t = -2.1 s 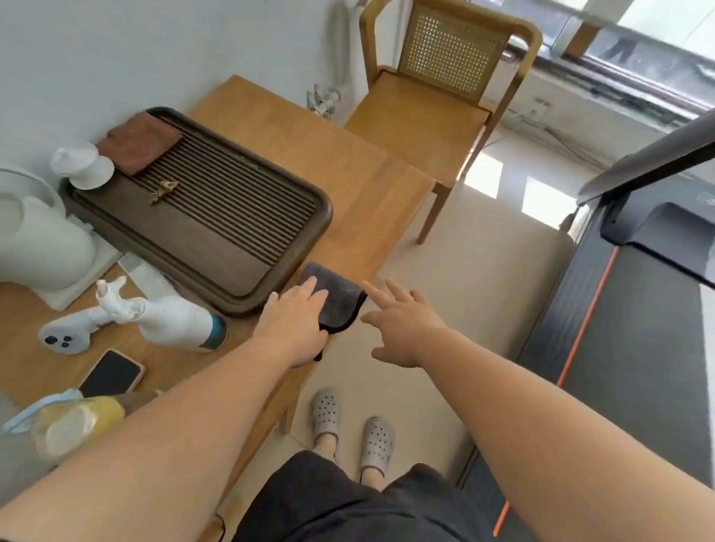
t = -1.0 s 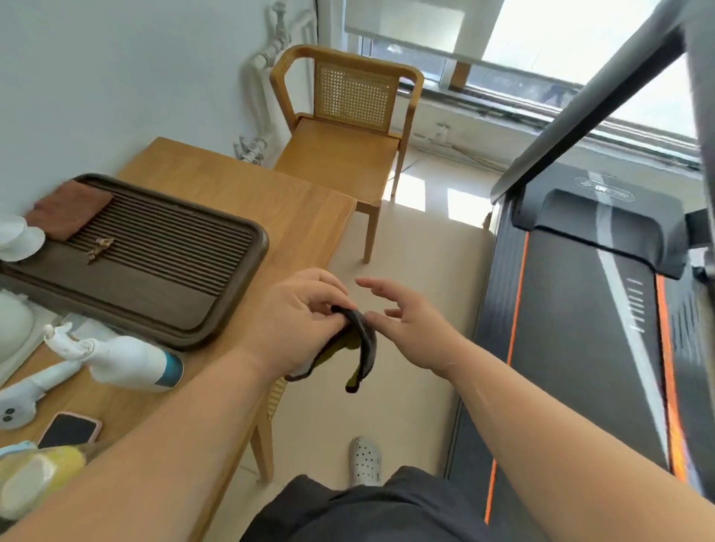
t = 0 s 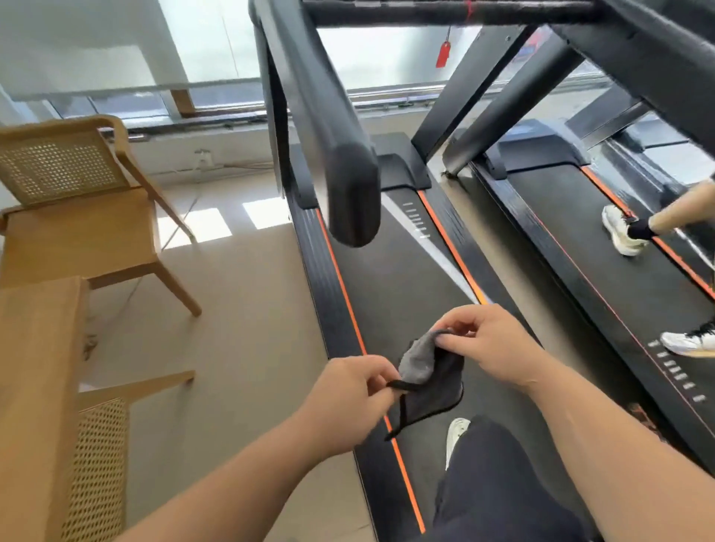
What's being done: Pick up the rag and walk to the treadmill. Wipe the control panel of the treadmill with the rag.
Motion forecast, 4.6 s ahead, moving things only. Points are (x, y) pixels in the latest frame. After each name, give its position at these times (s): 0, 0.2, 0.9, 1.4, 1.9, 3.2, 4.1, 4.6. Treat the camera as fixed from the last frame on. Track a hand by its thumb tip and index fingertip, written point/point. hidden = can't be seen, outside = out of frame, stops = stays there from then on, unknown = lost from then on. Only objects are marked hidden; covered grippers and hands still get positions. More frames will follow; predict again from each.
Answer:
gray and yellow rag: (428, 374) (511, 301) (544, 34) outside outside outside outside outside
left hand: (391, 386)/(399, 389) (476, 306)/(489, 302) outside outside outside outside outside outside
right hand: (435, 341)/(432, 341) (499, 288)/(503, 284) (544, 36)/(518, 10) outside outside outside outside outside

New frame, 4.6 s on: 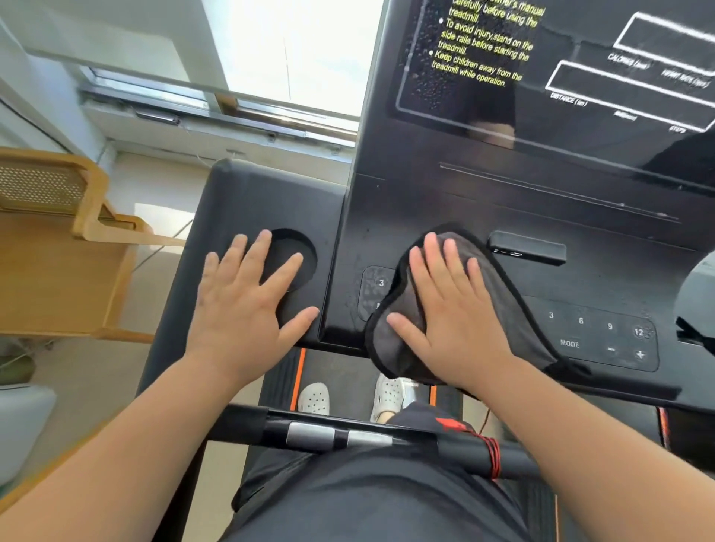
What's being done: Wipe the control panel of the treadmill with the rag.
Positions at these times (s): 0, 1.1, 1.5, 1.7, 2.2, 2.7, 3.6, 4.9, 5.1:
gray and yellow rag: (456, 313) (390, 297) (435, 308) (389, 297) (404, 304) (463, 319) (397, 322) (430, 335) (475, 329)
left hand: (309, 306)/(292, 260) (297, 316)/(258, 245) (303, 314)/(256, 240) (298, 319)/(255, 240) (300, 316)/(257, 243) (297, 314)/(255, 244) (280, 295)/(256, 244) stops
right hand: (393, 313)/(415, 253) (322, 300)/(334, 237) (369, 285)/(416, 223) (316, 309)/(339, 243) (330, 304)/(366, 241) (392, 306)/(441, 255) (340, 335)/(340, 282) (372, 353)/(394, 288) (430, 300)/(485, 264)

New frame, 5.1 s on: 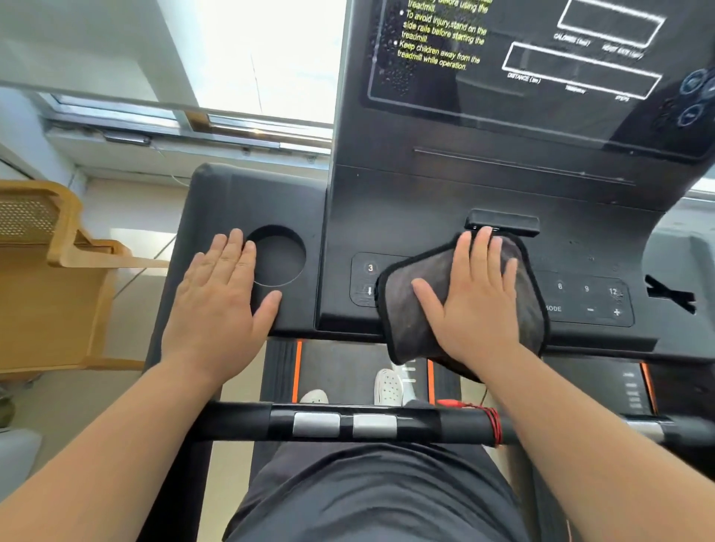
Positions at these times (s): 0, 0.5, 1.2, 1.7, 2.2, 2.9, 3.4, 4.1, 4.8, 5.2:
gray and yellow rag: (464, 304) (420, 315) (527, 304) (608, 311) (597, 318) (610, 314) (575, 312) (593, 313) (609, 306) (600, 309)
left hand: (272, 290)/(246, 243) (318, 289)/(297, 241) (433, 290)/(404, 242) (460, 266)/(416, 223) (452, 270)/(414, 228) (445, 273)/(414, 244) stops
right hand: (419, 280)/(466, 242) (370, 332)/(382, 272) (497, 283)/(529, 242) (578, 295)/(600, 252) (564, 332)/(567, 279) (580, 315)/(587, 265) (547, 325)/(539, 274) (569, 321)/(564, 276) (578, 288)/(586, 239) (573, 320)/(550, 269)

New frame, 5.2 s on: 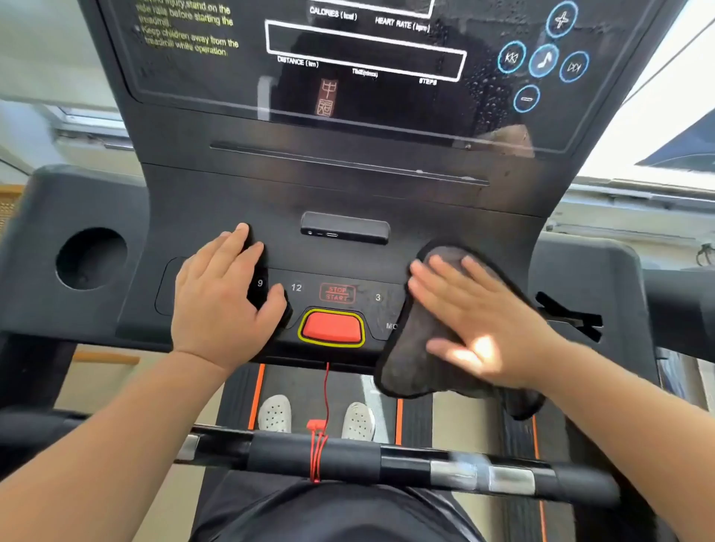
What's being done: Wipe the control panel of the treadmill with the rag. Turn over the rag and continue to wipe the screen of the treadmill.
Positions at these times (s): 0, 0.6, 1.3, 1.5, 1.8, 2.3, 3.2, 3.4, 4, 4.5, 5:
gray and yellow rag: (460, 330) (450, 318) (345, 321) (270, 309) (236, 315) (205, 309) (213, 314) (226, 326) (83, 121) (198, 296) (287, 308)
left hand: (273, 282)/(253, 248) (267, 279)/(254, 248) (127, 302)/(140, 267) (106, 306)/(132, 270) (93, 298)/(127, 266) (68, 295)/(117, 268) (164, 312)/(155, 279) (167, 302)/(160, 301) outside (97, 314)/(122, 295) (80, 308)/(113, 291)
right hand: (428, 341)/(413, 281) (394, 319)/(413, 247) (284, 321)/(333, 267) (193, 318)/(235, 254) (189, 328)/(228, 263) (147, 307)/(195, 246) (198, 283)/(227, 241) (282, 280)/(280, 275) (204, 155)/(205, 136) (114, 305)/(159, 242) (219, 278)/(288, 231)

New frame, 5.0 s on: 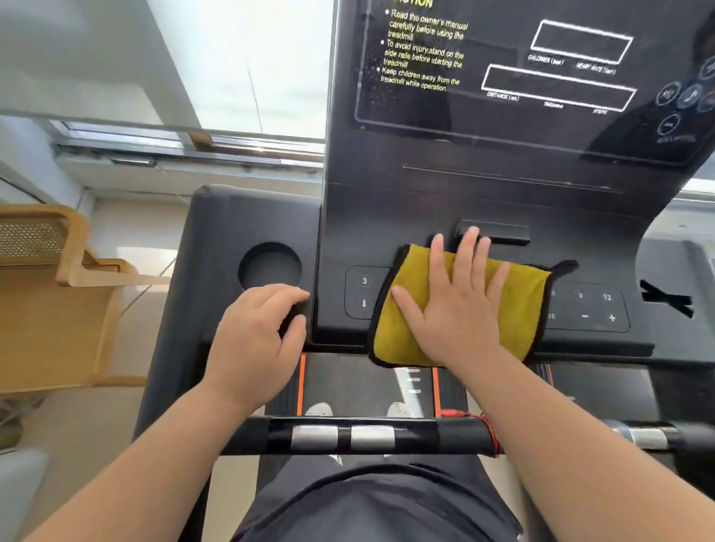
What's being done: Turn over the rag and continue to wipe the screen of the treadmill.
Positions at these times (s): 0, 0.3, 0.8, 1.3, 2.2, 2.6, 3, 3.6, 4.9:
gray and yellow rag: (460, 306) (381, 305) (452, 307) (433, 297) (379, 283) (476, 314) (578, 306) (599, 278) (596, 266)
left hand: (294, 317)/(302, 301) (283, 315)/(298, 309) (284, 305)/(295, 310) (277, 308)/(288, 314) (276, 320)/(257, 280) (387, 315)/(364, 267) (419, 318)/(394, 267) (470, 302)/(437, 253) (470, 299)/(439, 260)
right hand: (399, 283)/(442, 239) (324, 304)/(340, 244) (396, 289)/(414, 259) (378, 325)/(374, 273) (320, 290)/(324, 236) (429, 329)/(443, 276) (526, 272)/(565, 242) (556, 247)/(608, 220) (539, 255)/(567, 209)

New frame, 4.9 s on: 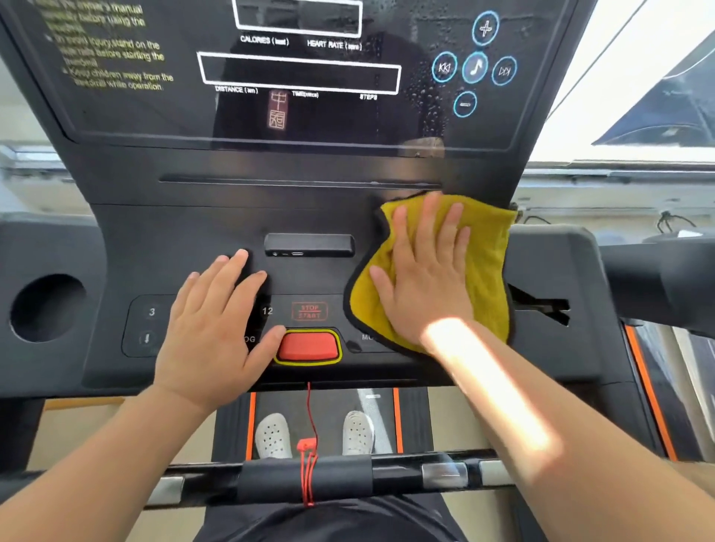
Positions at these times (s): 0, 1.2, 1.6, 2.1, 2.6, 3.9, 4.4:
gray and yellow rag: (436, 274) (472, 228) (492, 114) outside (520, 70) (482, 83) outside
left hand: (277, 324)/(255, 279) (295, 287)/(270, 238) (318, 221)/(274, 146) (302, 203)/(261, 131) (303, 206)/(262, 132) (295, 209)/(264, 135) (293, 210)/(266, 134)
right hand: (373, 265)/(401, 210) (431, 196)/(502, 150) (409, 141)/(441, 45) outside (423, 109)/outside (388, 117)/outside outside

